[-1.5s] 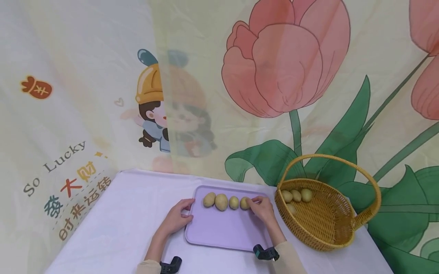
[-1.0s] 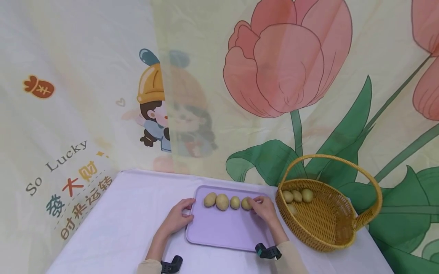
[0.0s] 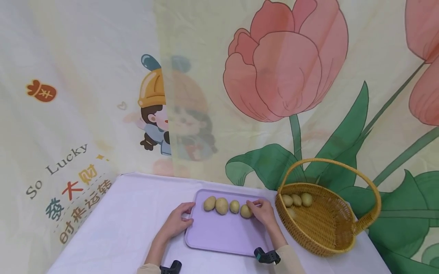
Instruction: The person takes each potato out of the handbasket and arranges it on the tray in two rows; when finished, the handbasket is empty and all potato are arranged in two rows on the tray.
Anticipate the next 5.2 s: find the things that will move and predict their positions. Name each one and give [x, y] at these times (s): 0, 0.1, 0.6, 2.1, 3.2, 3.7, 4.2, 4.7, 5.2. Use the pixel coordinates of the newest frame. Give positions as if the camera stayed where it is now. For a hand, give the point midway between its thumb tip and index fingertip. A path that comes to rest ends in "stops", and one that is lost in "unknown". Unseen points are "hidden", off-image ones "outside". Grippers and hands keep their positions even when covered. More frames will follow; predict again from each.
small yellow potato: [291, 212] [291, 212] [291, 212] [291, 212] [291, 212] [291, 212] [291, 212] [292, 210] [294, 203]
right hand: [249, 206] [248, 207] [249, 206] [253, 202] [292, 204] [292, 212] [292, 214] [293, 211] [295, 202]

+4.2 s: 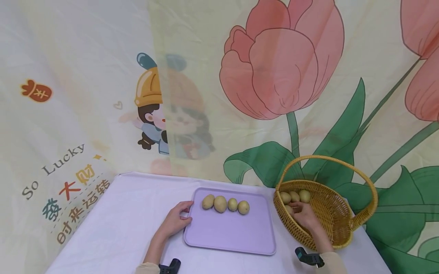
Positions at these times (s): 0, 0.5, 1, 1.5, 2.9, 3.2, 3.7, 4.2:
small yellow potato: [289, 209] [290, 207] [292, 200] [276, 195] [214, 219] [208, 221] stops
right hand: [290, 212] [291, 208] [293, 200] [277, 195] [213, 219] [207, 220] [205, 222] [209, 219]

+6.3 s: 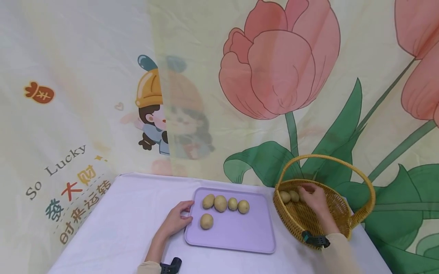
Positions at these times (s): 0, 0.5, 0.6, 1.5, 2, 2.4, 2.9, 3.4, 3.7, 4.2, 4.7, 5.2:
small yellow potato: [304, 195] [304, 195] [304, 195] [303, 195] [304, 196] [304, 192] [297, 188] [286, 189] [276, 191] [255, 198] [233, 212] [227, 217]
right hand: [301, 187] [308, 189] [308, 190] [306, 194] [307, 194] [308, 189] [300, 186] [288, 189] [278, 190] [255, 198] [234, 212] [227, 217]

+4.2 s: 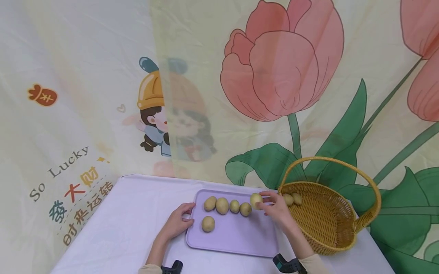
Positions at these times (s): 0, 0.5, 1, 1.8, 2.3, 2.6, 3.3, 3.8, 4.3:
small yellow potato: [257, 201] [235, 214] [228, 219] [224, 222] stops
right hand: [257, 201] [236, 214] [229, 219] [224, 221] [223, 221] [222, 222] [224, 220] [242, 208] [277, 191]

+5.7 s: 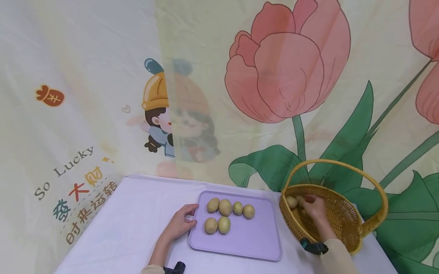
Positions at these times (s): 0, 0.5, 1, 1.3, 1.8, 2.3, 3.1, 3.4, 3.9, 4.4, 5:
small yellow potato: [300, 202] [301, 202] [302, 201] [302, 199] [300, 198] [283, 204] [244, 219] [243, 221] [241, 222] stops
right hand: [303, 197] [303, 200] [305, 200] [305, 200] [304, 199] [287, 204] [246, 218] [243, 221] [241, 222] stops

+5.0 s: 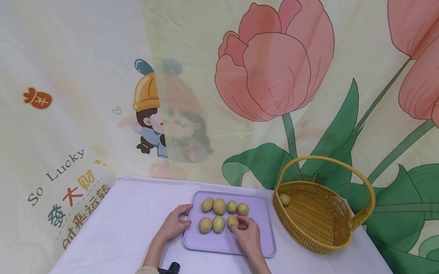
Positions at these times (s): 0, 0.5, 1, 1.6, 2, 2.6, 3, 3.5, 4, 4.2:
right hand: [233, 223] [231, 223] [230, 224] [231, 225] [233, 223] [262, 199] [285, 190] [285, 193] stops

